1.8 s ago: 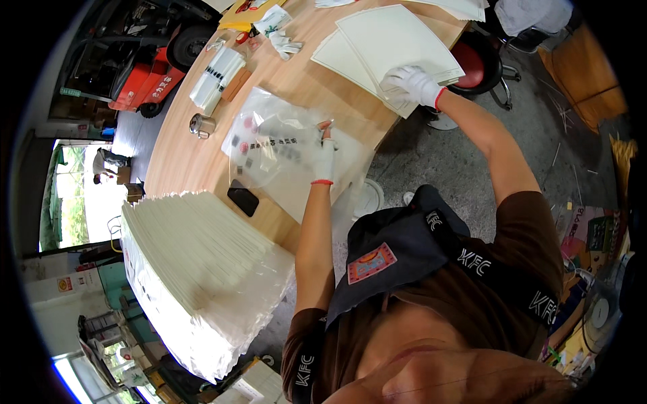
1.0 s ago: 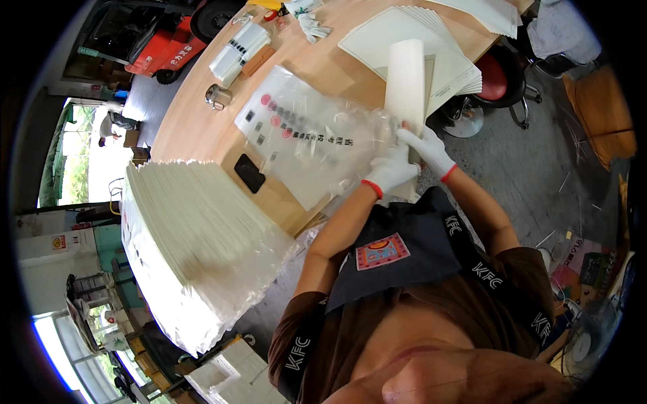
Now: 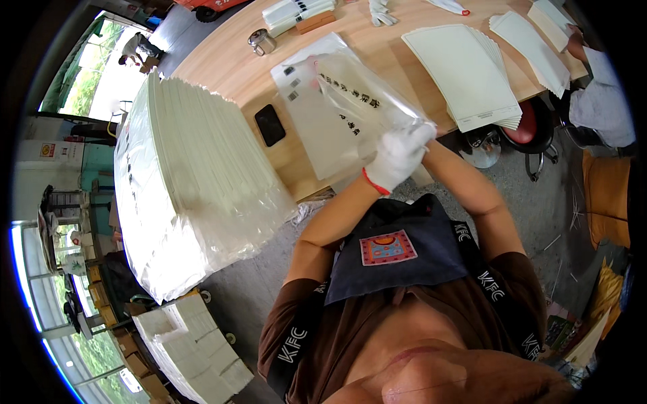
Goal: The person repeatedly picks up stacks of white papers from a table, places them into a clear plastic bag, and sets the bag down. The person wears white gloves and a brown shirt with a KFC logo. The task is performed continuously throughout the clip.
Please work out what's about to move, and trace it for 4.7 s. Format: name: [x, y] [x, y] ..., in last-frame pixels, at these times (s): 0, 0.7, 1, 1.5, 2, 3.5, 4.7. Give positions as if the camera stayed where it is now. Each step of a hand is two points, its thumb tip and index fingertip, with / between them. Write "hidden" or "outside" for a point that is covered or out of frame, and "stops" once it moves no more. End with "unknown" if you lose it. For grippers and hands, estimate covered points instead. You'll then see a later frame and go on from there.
clear printed plastic bag: [364, 103] [357, 130] [357, 137] [351, 131] [122, 195] [133, 165] [133, 165]
set of white paper sheets: [372, 113] [361, 148] [359, 140] [351, 124] [120, 183] [134, 160] [134, 160]
clear printed plastic bag: [321, 119] [321, 119] [321, 119] [321, 119] [321, 119] [345, 112] [370, 120]
left hand: [415, 139]/[423, 130] [332, 199]/[330, 203] [332, 205]/[331, 204] [334, 178]/[331, 186] [111, 316]/[102, 305] [361, 143]/[357, 141] [416, 157]/[425, 149]
right hand: [389, 126]/[384, 122] [421, 171]/[425, 170] [420, 172]/[429, 175] [408, 161]/[403, 166] [179, 167]/[204, 178] [372, 145]/[375, 145] [366, 135]/[364, 129]

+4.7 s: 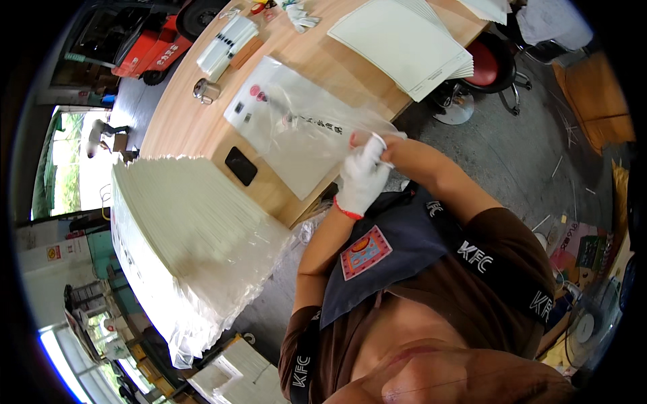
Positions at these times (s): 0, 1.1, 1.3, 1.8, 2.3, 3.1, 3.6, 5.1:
clear printed plastic bag: [323, 129] [281, 134] [317, 135] [274, 139] [291, 127] [310, 167] [124, 243] [124, 243]
set of white paper sheets: [399, 42] [389, 106] [388, 91] [335, 133] [313, 128] [317, 175] [124, 238] [124, 238]
clear printed plastic bag: hidden [285, 93] [285, 93] [285, 93] [285, 93] [285, 93] [285, 93] [299, 118]
left hand: [378, 147]/[383, 137] [356, 128]/[363, 127] [401, 158]/[383, 124] [279, 145]/[264, 114] [368, 140]/[369, 126] [337, 240]/[333, 248] [328, 236]/[328, 236] [360, 134]/[356, 133]
right hand: [330, 142]/[326, 137] [430, 113]/[420, 109] [388, 123]/[387, 117] [389, 138]/[390, 128] [336, 141]/[339, 134] [413, 182]/[419, 179] [408, 157]/[414, 153] [390, 132]/[389, 142]

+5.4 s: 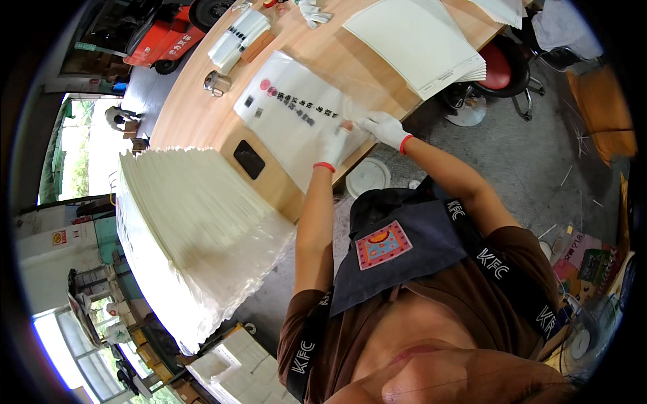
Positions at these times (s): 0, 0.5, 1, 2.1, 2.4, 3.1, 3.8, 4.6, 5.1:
clear printed plastic bag: [303, 111] [340, 123] [308, 111] [313, 124] [324, 144] [305, 114] [325, 141] [329, 136] [129, 254]
set of white paper sheets: [412, 42] [412, 42] [417, 42] [399, 106] [402, 94] [329, 121] [332, 152] [328, 130] [125, 245]
left hand: [349, 124]/[351, 124] [390, 135]/[397, 124] [373, 114]/[373, 108] [387, 135]/[379, 118] [398, 146]/[385, 120] [371, 164]/[383, 144] [336, 211]/[330, 212] [331, 190]/[332, 197] [137, 353]/[131, 342]
right hand: [362, 122]/[364, 127] [339, 133]/[337, 127] [435, 99]/[432, 88] [425, 118]/[416, 113] [409, 122]/[413, 121] [362, 139]/[359, 132] [399, 156]/[407, 151] [392, 141]/[388, 145] [167, 206]/[189, 208]

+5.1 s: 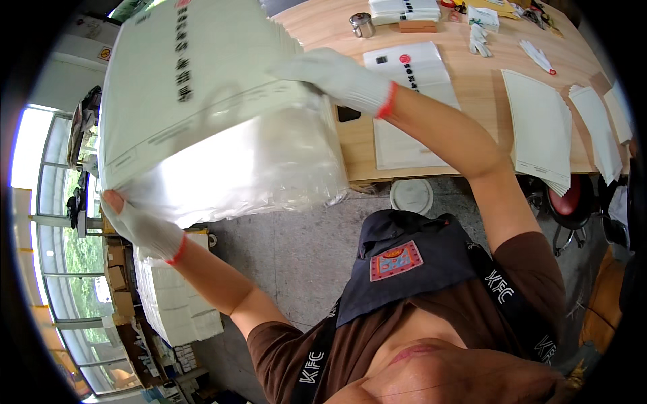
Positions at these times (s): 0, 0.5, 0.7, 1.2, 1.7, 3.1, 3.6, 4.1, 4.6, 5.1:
clear printed plastic bag: [197, 86] [212, 81] stops
set of white paper sheets: [197, 76] [210, 80] stops
clear printed plastic bag: [412, 91] [412, 91] [419, 107] [428, 104] [429, 106] [431, 99] [437, 119] [425, 111] [416, 111] [418, 103]
set of white paper sheets: [538, 123] [538, 123] [538, 123] [538, 123] [538, 123] [533, 126] [506, 156] [479, 152] [474, 139] [432, 143]
set of white paper sheets: hidden hidden hidden hidden hidden hidden hidden [525, 212] [527, 152] [527, 152]
left hand: [112, 193]/[113, 177] [354, 201]/[356, 194] [425, 159]/[421, 149] [423, 138]/[419, 139] [425, 132]/[422, 133] [447, 142]/[449, 140] [480, 147]/[480, 153] [459, 142]/[459, 140] [443, 118]/[446, 102] [427, 164]/[435, 149]
right hand: [277, 74]/[291, 94] [402, 110]/[401, 129] [453, 140]/[445, 150] [441, 151]/[433, 158] [443, 157]/[435, 164] [515, 172]/[519, 161] [480, 194]/[483, 181] [509, 175]/[504, 168] [498, 164]/[500, 166] [466, 164]/[462, 158]

